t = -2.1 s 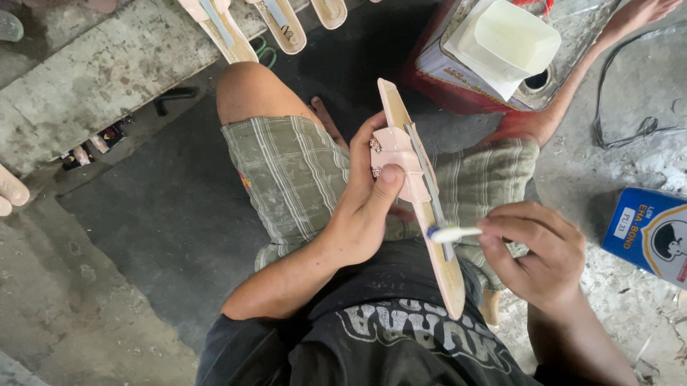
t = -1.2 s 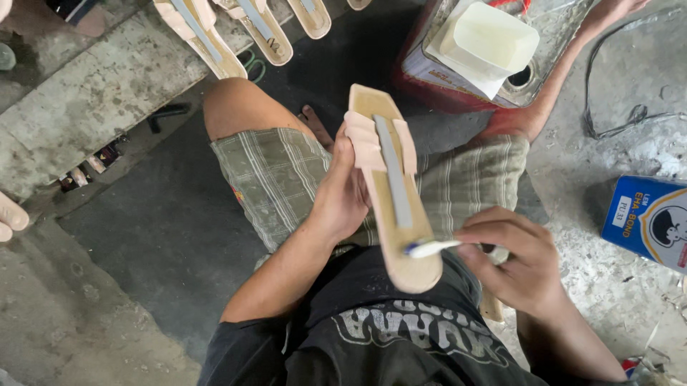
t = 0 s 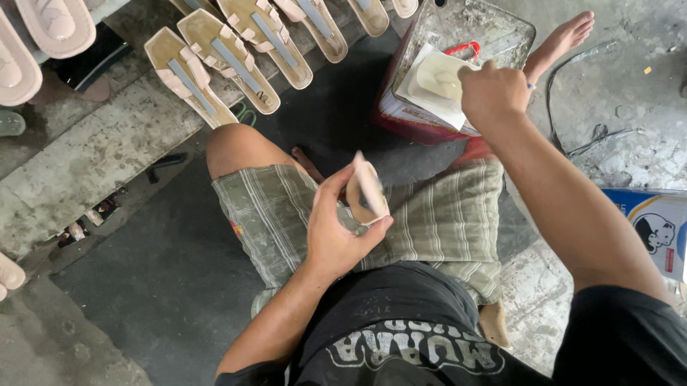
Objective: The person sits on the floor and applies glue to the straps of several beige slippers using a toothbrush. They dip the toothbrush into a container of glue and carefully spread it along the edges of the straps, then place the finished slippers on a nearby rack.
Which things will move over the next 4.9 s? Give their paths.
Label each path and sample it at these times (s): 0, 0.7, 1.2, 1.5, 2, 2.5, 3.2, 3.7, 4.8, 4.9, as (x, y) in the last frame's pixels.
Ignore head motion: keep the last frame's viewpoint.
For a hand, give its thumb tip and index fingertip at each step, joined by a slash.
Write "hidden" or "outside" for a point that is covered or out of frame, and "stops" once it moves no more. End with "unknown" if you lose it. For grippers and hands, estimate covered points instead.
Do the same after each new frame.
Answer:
beige slipper with grey sole strip: (367, 191) (402, 214) (392, 212) (382, 197) (389, 205) (391, 205) (420, 229) (422, 233) (374, 212) (376, 209)
white and blue toothbrush: (462, 77) (436, 220) (430, 232) (436, 252) (442, 253) (440, 250) (453, 177) (462, 176) (435, 242) (443, 231)
left hand: (386, 221)/(349, 168) (398, 218)/(385, 210) (400, 214)/(388, 205) (397, 196)/(383, 186) (402, 206)/(391, 179) (405, 215)/(394, 170) (394, 254)/(412, 206) (399, 255)/(415, 201) (389, 216)/(397, 160) (388, 216)/(397, 161)
right hand: (474, 86)/(470, 82) (451, 230)/(445, 217) (441, 238)/(441, 228) (444, 255)/(443, 247) (449, 253)/(451, 245) (445, 251)/(446, 241) (462, 185)/(469, 178) (474, 181)/(481, 175) (447, 236)/(450, 230) (451, 232)/(451, 225)

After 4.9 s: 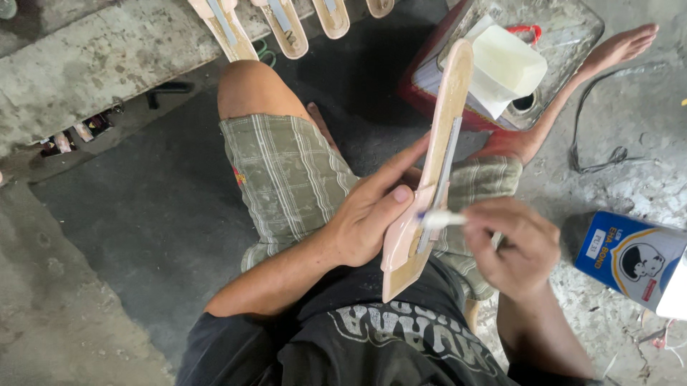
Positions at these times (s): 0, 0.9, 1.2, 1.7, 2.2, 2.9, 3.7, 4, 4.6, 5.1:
beige slipper with grey sole strip: (432, 177) (431, 193) (383, 188) (435, 161) (249, 56) (204, 37) (167, 24) stops
white and blue toothbrush: (456, 219) (477, 163) (455, 190) (502, 116) (485, 123) (480, 164) (573, 252) (576, 175) (513, 146) (612, 243)
white plastic glue container: (507, 62) (507, 62) (507, 62) (507, 62) (507, 62) (507, 62) (507, 62) (507, 62) (458, 53) (489, 54)
large red metal tin: (507, 66) (507, 66) (507, 66) (507, 66) (507, 66) (507, 66) (507, 66) (507, 66) (476, 41) (475, 56)
left hand: (410, 192)/(428, 136) (408, 188)/(430, 150) (416, 232)/(400, 151) (408, 243)/(421, 165) (277, 102)/(186, 53) (219, 26)/(138, 14) (332, 364)/(357, 369) (423, 85)/(435, 17) (406, 70)/(426, 10) (343, 176)/(353, 141)
right hand: (464, 222)/(467, 215) (481, 176)/(487, 168) (466, 178)/(444, 155) (468, 152)/(463, 125) (470, 126)/(462, 126) (459, 170)/(460, 168) (545, 246)/(550, 230) (539, 167)/(540, 179) (487, 149)/(496, 163) (594, 216)/(592, 227)

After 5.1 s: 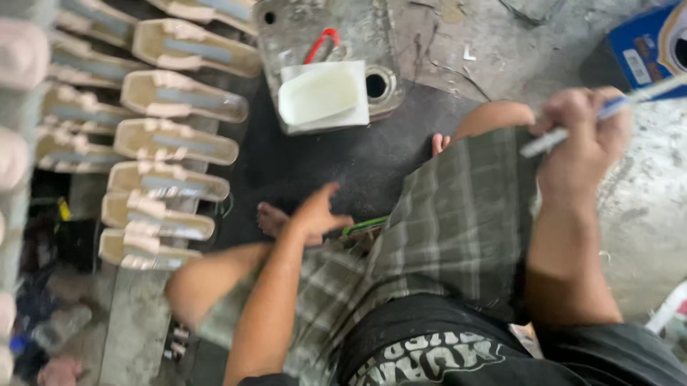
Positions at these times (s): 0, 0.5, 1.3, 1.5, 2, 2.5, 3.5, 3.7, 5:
white and blue toothbrush: (612, 107) (584, 186) (603, 182) (589, 126) (439, 3) (395, 80) (325, 155) (362, 94) hidden
white plastic glue container: (319, 96) (319, 96) (319, 96) (319, 96) (319, 96) (322, 173) (305, 230) (301, 210) (596, 55)
large red metal tin: (327, 64) (327, 64) (327, 64) (327, 64) (355, 51) (336, 118) (299, 148) stops
green tin used as a seat: (365, 229) (374, 251) (400, 276) (406, 268) stops
left hand: (348, 224)/(335, 188) (364, 316)/(384, 275) (403, 332)/(416, 315) (403, 248)/(397, 227) (304, 94)/(283, 69) (317, 176)/(287, 154) (324, 214)/(271, 176) (318, 211)/(272, 173) (520, 110)/(514, 65)
right hand: (568, 96)/(576, 108) (543, 185)/(545, 194) (563, 188)/(568, 202) (563, 126)/(555, 143) (411, 19)/(429, 33) (384, 104)/(405, 97) (347, 188)/(324, 146) (352, 160)/(355, 112) unknown

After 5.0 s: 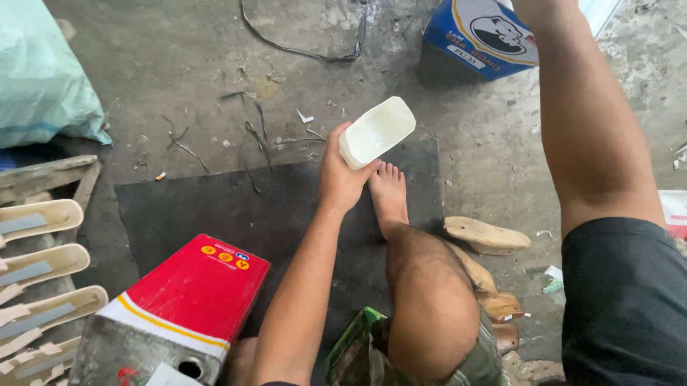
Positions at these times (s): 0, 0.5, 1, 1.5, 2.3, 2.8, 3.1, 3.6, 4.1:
white plastic glue container: (377, 132) (383, 72) (398, 57) (386, 39) (355, 59) (348, 75) (345, 76) (338, 79) (337, 79)
blue glue can: hidden (505, 60) (510, 57) (530, 57) (480, 66) (467, 76) (458, 78) (455, 80) (461, 85)
small white can cap: hidden (443, 116) (419, 125) stops
left hand: (380, 158)/(348, 122) (381, 115)/(347, 81) (394, 104)/(362, 70) (387, 77)/(355, 41) (370, 83)/(330, 57) (366, 102)/(325, 78) (361, 105)/(320, 82) (354, 107)/(313, 82) (353, 108)/(317, 82)

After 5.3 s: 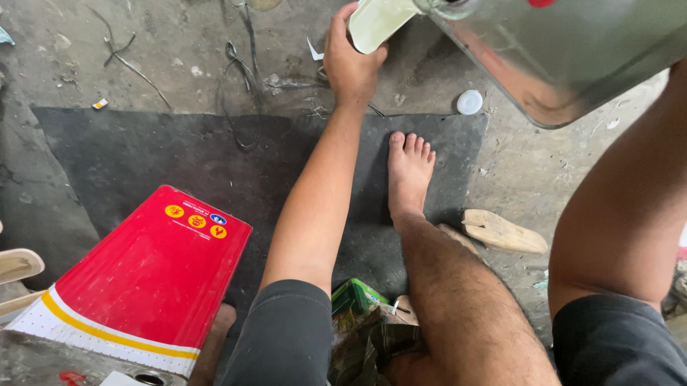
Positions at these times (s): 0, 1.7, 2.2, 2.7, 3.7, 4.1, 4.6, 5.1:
white and blue toothbrush: hidden hidden hidden hidden (660, 95) (549, 127) (479, 67) hidden
white plastic glue container: (381, 19) hidden hidden hidden hidden (480, 113) (253, 347) outside
blue glue can: (547, 51) (608, 61) (630, 52) (601, 68) (601, 68) (601, 68) (601, 68) hidden
right hand: (401, 149)/(401, 143) (396, 156)/(394, 140) (512, 93)/(517, 71) unknown

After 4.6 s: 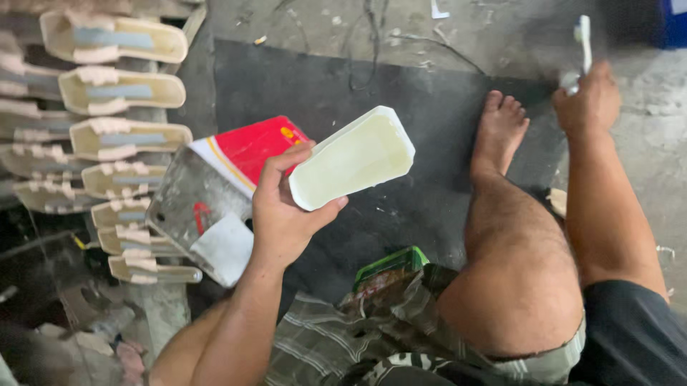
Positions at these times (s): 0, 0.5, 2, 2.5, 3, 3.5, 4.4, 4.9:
white and blue toothbrush: (586, 56) hidden hidden (663, 209) hidden hidden (254, 331) (304, 250)
white plastic glue container: (352, 158) (237, 244) (212, 273) stops
blue glue can: (671, 21) hidden outside (498, 320) stops
beige slipper with grey sole strip: hidden hidden hidden outside outside (177, 385) outside outside
left hand: (343, 200)/(310, 154) (267, 250)/(235, 223) (222, 291)/(204, 285) (213, 334)/(197, 333) (218, 332)/(218, 335) (214, 359)/(215, 358) (297, 348)/(302, 318) (252, 364)/(270, 316)
right hand: (567, 91)/(589, 74) (658, 164)/(650, 156) outside (630, 206)/(629, 209) unknown

